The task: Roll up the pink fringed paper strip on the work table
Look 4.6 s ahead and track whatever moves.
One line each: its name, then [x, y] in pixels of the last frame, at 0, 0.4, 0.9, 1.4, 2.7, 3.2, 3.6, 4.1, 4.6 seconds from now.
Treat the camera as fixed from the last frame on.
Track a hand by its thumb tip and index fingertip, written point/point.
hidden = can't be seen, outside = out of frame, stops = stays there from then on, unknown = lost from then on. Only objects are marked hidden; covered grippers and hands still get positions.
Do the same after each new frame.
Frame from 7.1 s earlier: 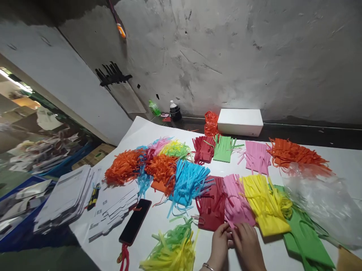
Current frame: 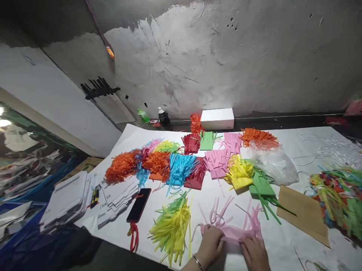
pink fringed paper strip: [233, 234] [230, 235] [229, 235] [229, 235] [230, 236] [228, 238] [230, 238] [227, 238] [225, 239]
left hand: [220, 241]/[224, 238] [217, 228]/[218, 227] [217, 231]/[218, 232] [216, 229]/[218, 228] [218, 231]/[220, 231] [225, 237]/[223, 236] [224, 240]/[221, 240] [221, 235]/[222, 235] [226, 238]/[223, 238]
right hand: [242, 243]/[239, 241] [239, 228]/[239, 231] [239, 232]/[240, 237] [241, 232]/[239, 230] [241, 229]/[241, 233] [233, 238]/[230, 240] [241, 239]/[236, 238] [236, 237]/[231, 236] [231, 238]/[228, 241]

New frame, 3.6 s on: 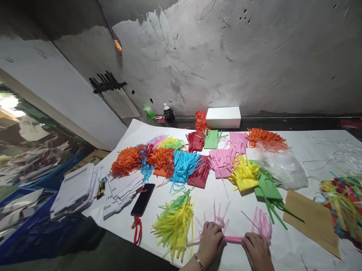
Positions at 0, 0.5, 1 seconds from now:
right hand: [245, 241]/[240, 240] [240, 239]/[235, 237] [235, 239]/[231, 242]

